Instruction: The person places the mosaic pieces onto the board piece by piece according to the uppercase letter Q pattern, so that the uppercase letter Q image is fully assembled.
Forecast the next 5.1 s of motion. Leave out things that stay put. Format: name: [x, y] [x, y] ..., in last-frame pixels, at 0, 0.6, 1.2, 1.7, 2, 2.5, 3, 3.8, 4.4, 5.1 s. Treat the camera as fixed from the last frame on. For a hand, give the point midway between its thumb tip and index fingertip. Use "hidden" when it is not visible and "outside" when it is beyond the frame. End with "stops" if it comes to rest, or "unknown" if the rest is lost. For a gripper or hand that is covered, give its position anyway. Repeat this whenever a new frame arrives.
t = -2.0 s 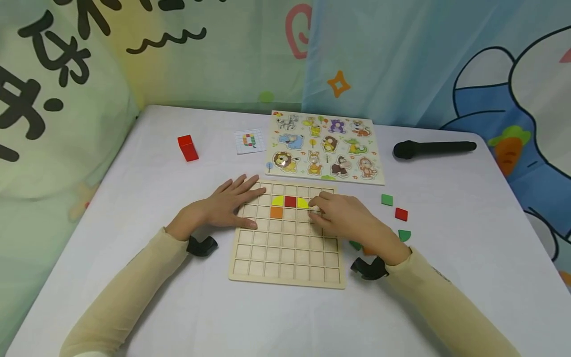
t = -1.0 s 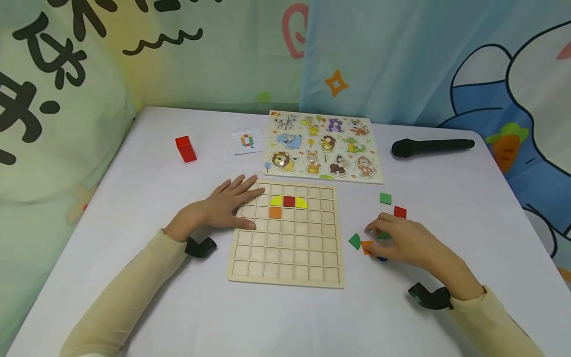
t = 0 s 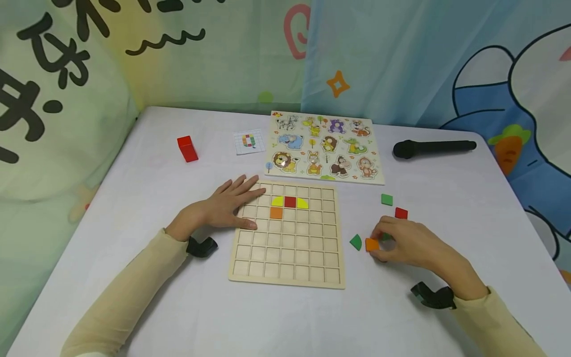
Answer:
orange square tile: [372, 245] [365, 238] [341, 232] [316, 226] [306, 226] [293, 225] [281, 225] [276, 226] stops
right hand: [376, 247] [370, 241] [348, 234] [322, 228] [312, 227] [301, 226] [290, 225] [287, 228] stops

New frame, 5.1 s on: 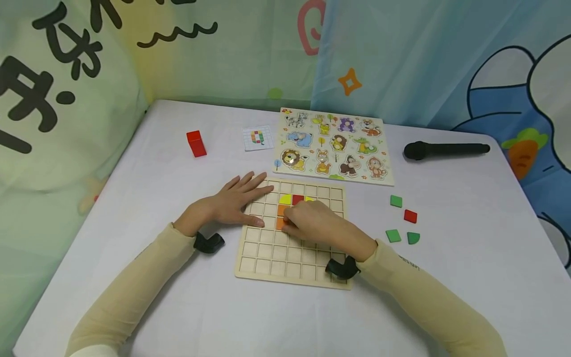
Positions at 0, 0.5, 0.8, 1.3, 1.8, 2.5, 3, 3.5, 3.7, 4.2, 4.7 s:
green quarter-circle tile: [364, 247] [364, 247] [364, 247] [364, 247] [365, 244] [358, 245] [360, 245] [360, 242] [357, 240] [350, 237] [339, 235]
right hand: [295, 228] [305, 225] [320, 222] [367, 224] [370, 242] [367, 251] [370, 249] [371, 246] [368, 244] [360, 240] [349, 239]

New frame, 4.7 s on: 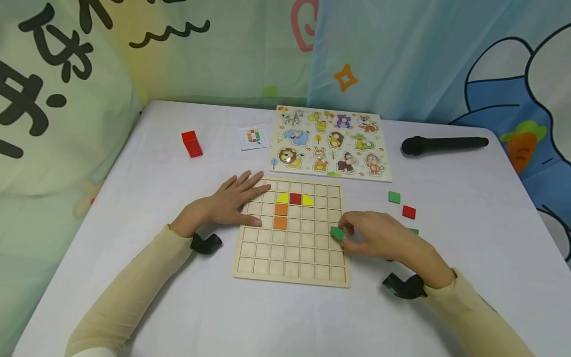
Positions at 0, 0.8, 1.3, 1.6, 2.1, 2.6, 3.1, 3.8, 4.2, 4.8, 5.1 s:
green quarter-circle tile: [337, 233] [316, 232] [297, 235] [286, 237] [280, 236] stops
right hand: [348, 236] [326, 234] [307, 236] [298, 236] [293, 237] [294, 237] [293, 237] [291, 238] [291, 238] [297, 236] [304, 236]

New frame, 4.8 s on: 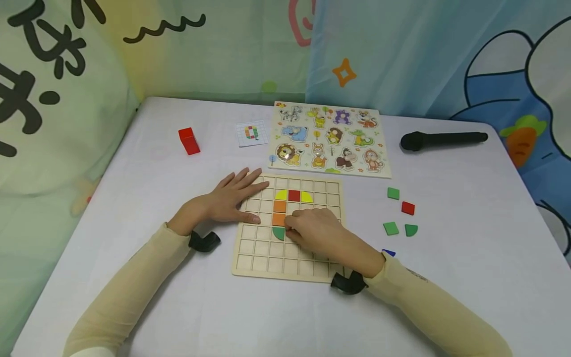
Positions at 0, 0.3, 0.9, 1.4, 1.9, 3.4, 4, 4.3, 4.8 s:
green square tile: [393, 193] [393, 193] [393, 193] [394, 193] [394, 193] [383, 197] [371, 198] [363, 198] [348, 200]
right hand: [295, 233] [303, 233] [352, 217] [388, 203] [398, 196] [388, 201] [378, 202] [371, 202] [356, 202]

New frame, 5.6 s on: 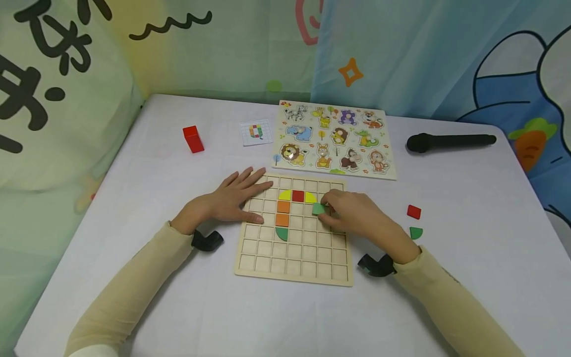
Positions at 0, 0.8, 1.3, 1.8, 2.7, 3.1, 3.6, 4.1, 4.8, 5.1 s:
green square tile: [396, 231] [396, 231] [396, 231] [396, 231] [396, 231] [396, 231] [396, 231] [397, 232] [392, 228] [383, 226]
right hand: [327, 211] [320, 213] [318, 214] [321, 205] [340, 208] [362, 209] [391, 222] [399, 232] [396, 231] [386, 229]

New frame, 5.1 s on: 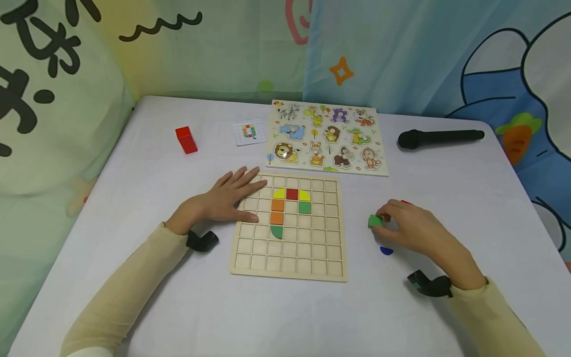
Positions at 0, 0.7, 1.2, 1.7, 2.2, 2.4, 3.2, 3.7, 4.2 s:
green square tile: [376, 221] [349, 222] [333, 219] [311, 223] [304, 221] stops
right hand: [380, 225] [357, 224] [339, 222] [319, 224] [312, 224] [312, 225] [313, 225] [314, 221] [347, 213]

